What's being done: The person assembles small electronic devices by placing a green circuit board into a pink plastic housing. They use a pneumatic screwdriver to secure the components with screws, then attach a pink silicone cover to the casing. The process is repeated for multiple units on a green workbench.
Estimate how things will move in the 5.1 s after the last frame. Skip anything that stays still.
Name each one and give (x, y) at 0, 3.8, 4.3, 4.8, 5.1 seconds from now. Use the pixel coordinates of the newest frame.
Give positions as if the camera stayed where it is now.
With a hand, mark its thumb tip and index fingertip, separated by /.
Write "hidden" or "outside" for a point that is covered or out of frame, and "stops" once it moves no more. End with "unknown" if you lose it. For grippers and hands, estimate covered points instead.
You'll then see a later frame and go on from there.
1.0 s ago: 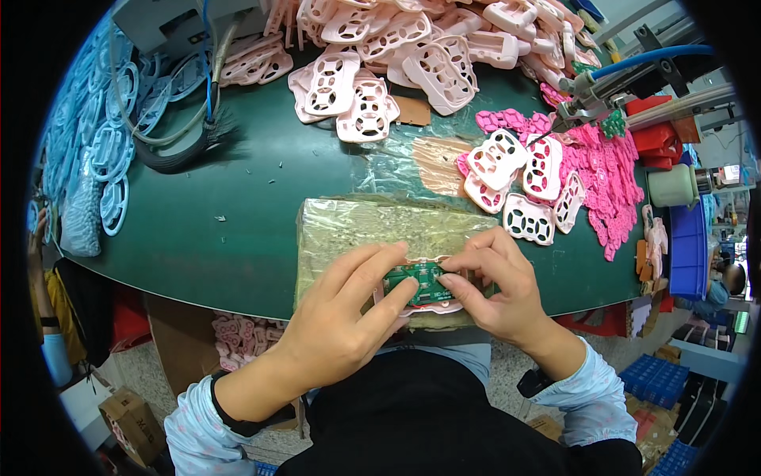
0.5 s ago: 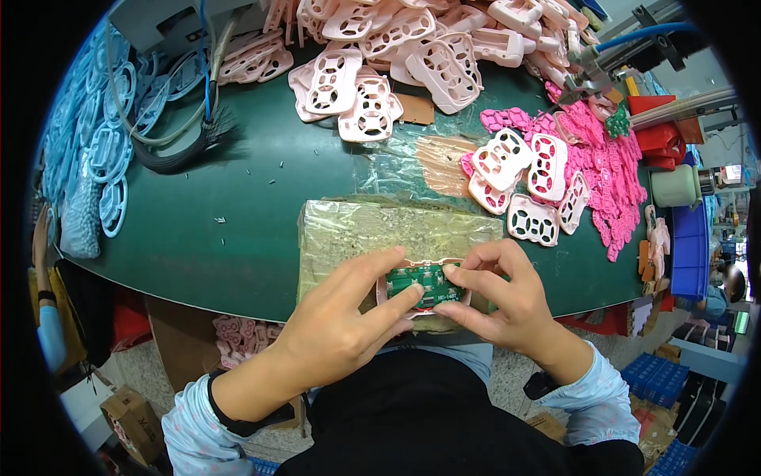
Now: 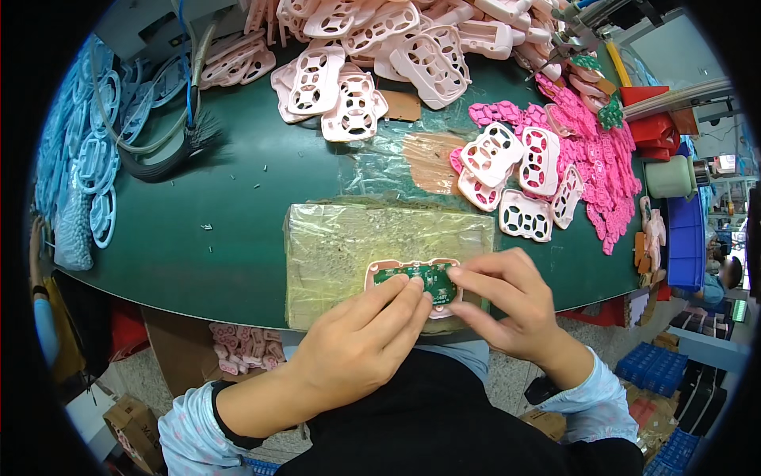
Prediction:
pneumatic screwdriver: (601, 17) hidden hidden hidden (705, 167)
left hand: (399, 329)/(423, 299) (397, 318)/(392, 247) (407, 315)/(400, 259) (403, 311)/(398, 253) (324, 181)/(314, 131)

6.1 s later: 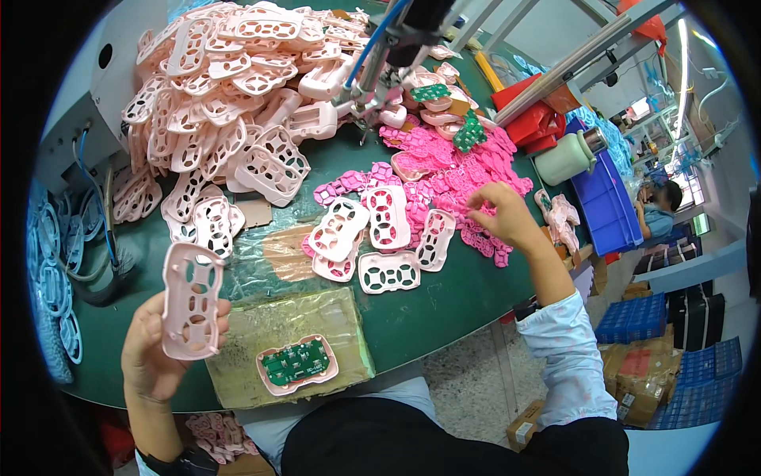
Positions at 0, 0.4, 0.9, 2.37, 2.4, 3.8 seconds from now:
pink back housing: (297, 365) (297, 365) hidden hidden hidden (264, 373)
pink front shell with button holes: (193, 300) (283, 322) (293, 353) (322, 331) (329, 324) (275, 372)
bright pink silicone button pad: (478, 224) (402, 289) (316, 362) (318, 327) (323, 322) (277, 363)
left hand: (151, 317)/(199, 282) (242, 324)/(292, 302) (293, 370)/(323, 327) (313, 351)/(303, 338) (309, 368)/(295, 340) (280, 407)/(245, 332)
right hand: (470, 217)/(468, 203) (438, 270)/(421, 254) (328, 335)/(315, 316) (362, 339)/(305, 293) (366, 337)/(306, 294) (310, 403)/(274, 367)

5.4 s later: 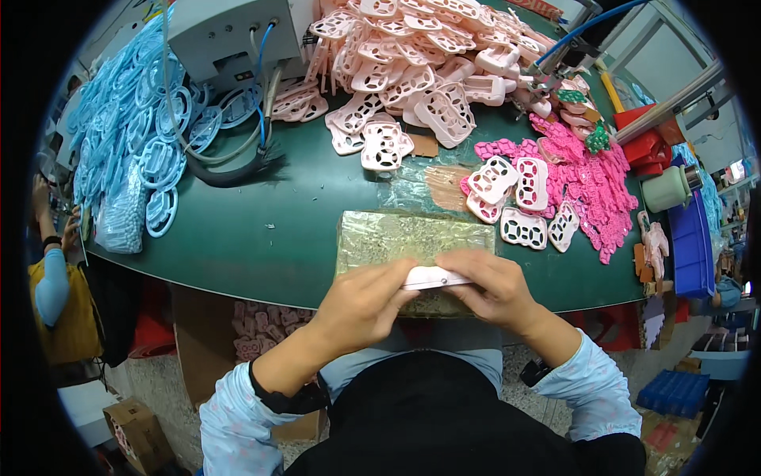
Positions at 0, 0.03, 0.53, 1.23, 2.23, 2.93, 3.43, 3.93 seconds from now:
pink back housing: (433, 282) (433, 281) (446, 293) (434, 279) (463, 290) (442, 283) (441, 273) (442, 282)
pink front shell with button holes: (433, 274) (433, 273) (445, 285) (449, 276) (460, 283) (441, 274) (442, 264) (442, 275)
left hand: (411, 294)/(416, 263) (411, 295)/(417, 264) (441, 304)/(434, 228) (457, 312)/(448, 258) (447, 316)/(454, 277) (425, 306)/(428, 268) (421, 286)/(431, 254) (424, 293)/(432, 264)
right hand: (445, 288)/(441, 261) (446, 289)/(442, 262) (452, 255)/(445, 266) (516, 219)/(459, 207) (479, 226)/(469, 262) (454, 294)/(454, 262) (448, 282)/(454, 253) (446, 295)/(447, 266)

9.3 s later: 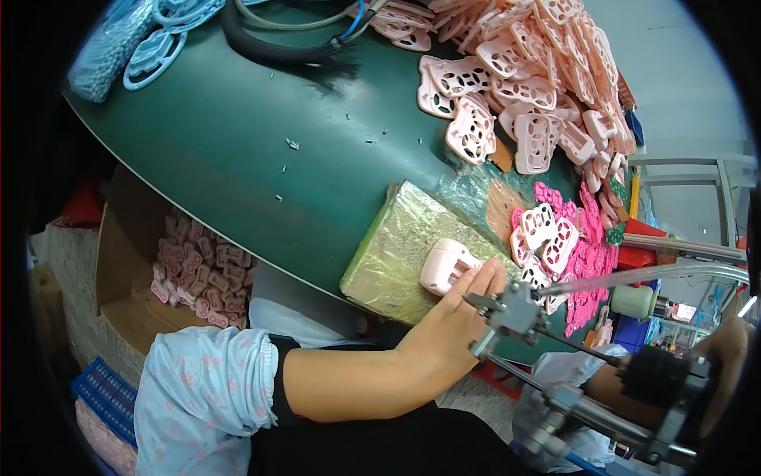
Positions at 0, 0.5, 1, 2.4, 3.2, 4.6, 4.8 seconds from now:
pink back housing: (458, 270) (459, 274) (494, 315) hidden hidden hidden hidden
pneumatic screwdriver: hidden (608, 329) (683, 265) (666, 161) stops
pink front shell with button holes: (455, 278) (456, 282) (491, 333) hidden hidden hidden hidden
pink back housing: hidden hidden hidden (675, 216) (480, 262) (462, 287) (463, 286)
green circuit board: hidden hidden hidden hidden (536, 297) (473, 324) (477, 329)
left hand: (472, 342)/(499, 291) (469, 342)/(502, 303) (448, 351)/(492, 312) (388, 290)/(403, 268) (480, 259)/(474, 197) (429, 314)/(455, 310) (440, 327)/(460, 318)

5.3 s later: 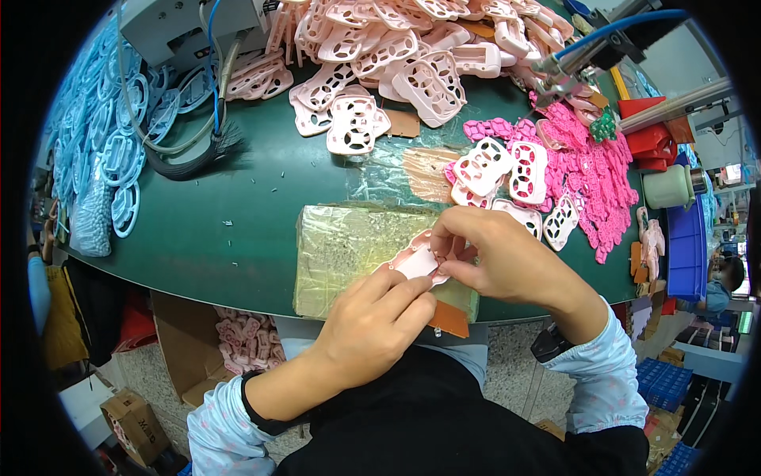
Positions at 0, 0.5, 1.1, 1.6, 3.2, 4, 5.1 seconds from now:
pink back housing: (414, 264) (416, 263) (413, 264) (408, 263) (396, 273) (405, 268) (401, 265)
green circuit board: (445, 318) (445, 313) (439, 315) (436, 320) (402, 267) (402, 266) (406, 259)
left hand: (418, 318)/(424, 302) (423, 320)/(426, 306) (414, 318)/(423, 301) (412, 325)/(421, 306) (387, 308)/(387, 257) (388, 309)/(389, 282) (381, 314)/(412, 284)
right hand: (445, 268)/(445, 250) (442, 254)/(443, 236) (475, 294)/(463, 281) (464, 296)/(445, 276) (431, 262)/(405, 238) (432, 276)/(411, 258) (441, 299)/(438, 274)

